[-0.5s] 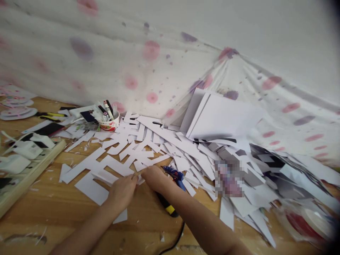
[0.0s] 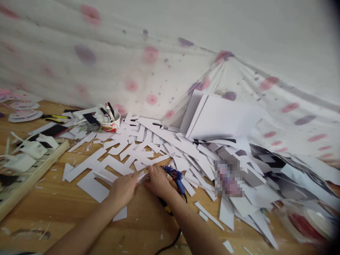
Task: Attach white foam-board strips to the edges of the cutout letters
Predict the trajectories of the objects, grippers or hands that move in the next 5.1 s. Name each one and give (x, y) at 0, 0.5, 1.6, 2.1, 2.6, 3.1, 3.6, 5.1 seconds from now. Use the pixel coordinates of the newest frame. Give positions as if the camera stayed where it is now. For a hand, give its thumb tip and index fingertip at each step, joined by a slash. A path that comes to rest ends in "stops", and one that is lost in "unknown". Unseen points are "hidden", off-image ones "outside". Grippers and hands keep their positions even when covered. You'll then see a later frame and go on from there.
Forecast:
blue hot glue gun: (176, 176) (176, 176) (176, 176) (176, 176) (176, 176) (176, 176) (200, 172) (210, 160)
right hand: (146, 181)/(146, 171) (146, 178)/(144, 173) (152, 170)/(149, 175) (159, 192)/(156, 196) (197, 184)/(194, 188) (187, 185)/(193, 172) (199, 175)/(199, 176) (207, 164)/(210, 164)

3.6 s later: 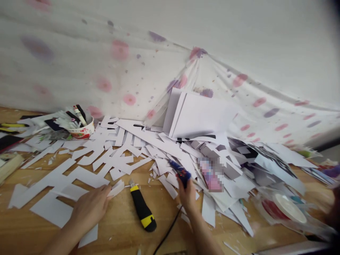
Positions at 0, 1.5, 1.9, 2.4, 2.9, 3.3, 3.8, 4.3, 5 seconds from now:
white foam-board cutout letters: (89, 176) (90, 176) (90, 176) (92, 177) (93, 178) (93, 178) (96, 161) (98, 157) (105, 149)
blue hot glue gun: (182, 173) (192, 159) stops
left hand: (108, 194)/(110, 195) (107, 194)/(110, 195) (108, 194)/(109, 194) (107, 194)/(110, 191) (109, 194)/(110, 194) (110, 193)/(110, 191) (109, 172)/(101, 178) (115, 173)/(108, 178) (133, 177)/(130, 167)
right hand: (180, 177)/(181, 177) (189, 163)/(193, 163) (191, 166)/(196, 163) (144, 180)/(142, 176) (123, 186)/(121, 187) (122, 187)/(120, 184) (126, 169)/(127, 161) (150, 161)/(151, 156) (134, 171)/(137, 160)

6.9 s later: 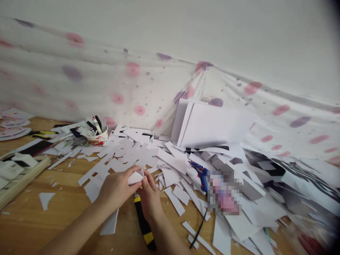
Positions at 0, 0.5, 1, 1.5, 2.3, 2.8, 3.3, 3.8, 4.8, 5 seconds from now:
white foam-board cutout letters: (120, 163) (121, 160) (118, 152) (106, 148) (106, 144) (128, 143) (117, 146) (114, 143) (117, 151) (117, 152)
left hand: (138, 179)/(140, 168) (129, 184)/(135, 167) (131, 182)/(136, 168) (124, 185)/(128, 171) (129, 187)/(131, 168) (109, 171)/(93, 156) (108, 163)/(110, 155) (105, 163)/(100, 154) unknown
right hand: (145, 176)/(141, 171) (146, 174)/(143, 169) (136, 184)/(138, 168) (111, 202)/(133, 169) (123, 195)/(139, 169) (162, 160)/(155, 159) (155, 165)/(148, 163) (150, 174)/(146, 167) (146, 169)/(145, 156) (146, 170)/(146, 158)

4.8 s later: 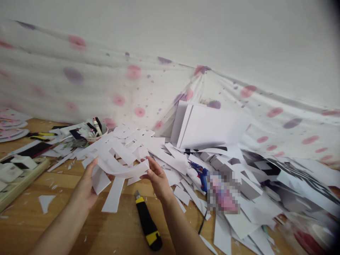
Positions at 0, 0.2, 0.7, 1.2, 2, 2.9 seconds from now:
white foam-board cutout letters: (120, 152) (120, 153) (109, 146) (109, 146) (94, 150) (111, 165)
black and yellow utility knife: (148, 222) (148, 222) (148, 222) (148, 222) (157, 215) (172, 200)
long white foam-board strip: (167, 157) (167, 157) (167, 157) (167, 157) (167, 157) (159, 152)
right hand: (148, 170)/(148, 157) (149, 171)/(148, 159) (152, 177)/(149, 160) (145, 170)/(145, 165) (150, 203)/(153, 192) (163, 160)/(165, 156)

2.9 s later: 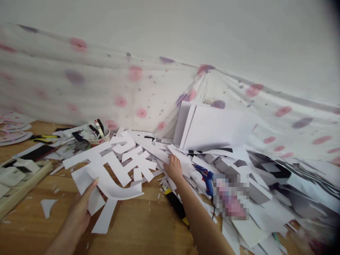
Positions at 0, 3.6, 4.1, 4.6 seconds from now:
white foam-board cutout letters: (113, 169) (123, 180) stops
long white foam-board strip: (162, 154) (151, 146) stops
right hand: (166, 162)/(168, 158) (162, 178)/(157, 166) (166, 159)/(163, 157) (160, 159)/(162, 151)

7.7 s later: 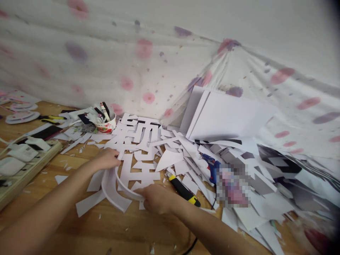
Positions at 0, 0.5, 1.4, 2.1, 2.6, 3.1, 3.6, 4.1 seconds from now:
long white foam-board strip: (139, 198) (136, 201) (137, 203) stops
left hand: (118, 162)/(117, 164) (113, 166)/(115, 166) (113, 169)/(116, 166) stops
right hand: (149, 203)/(132, 199) (142, 208)/(134, 202) (142, 210)/(135, 206) (138, 212)/(132, 206) (136, 215)/(132, 209) (137, 216)/(133, 208) (137, 213)/(134, 207) (138, 213)/(135, 209)

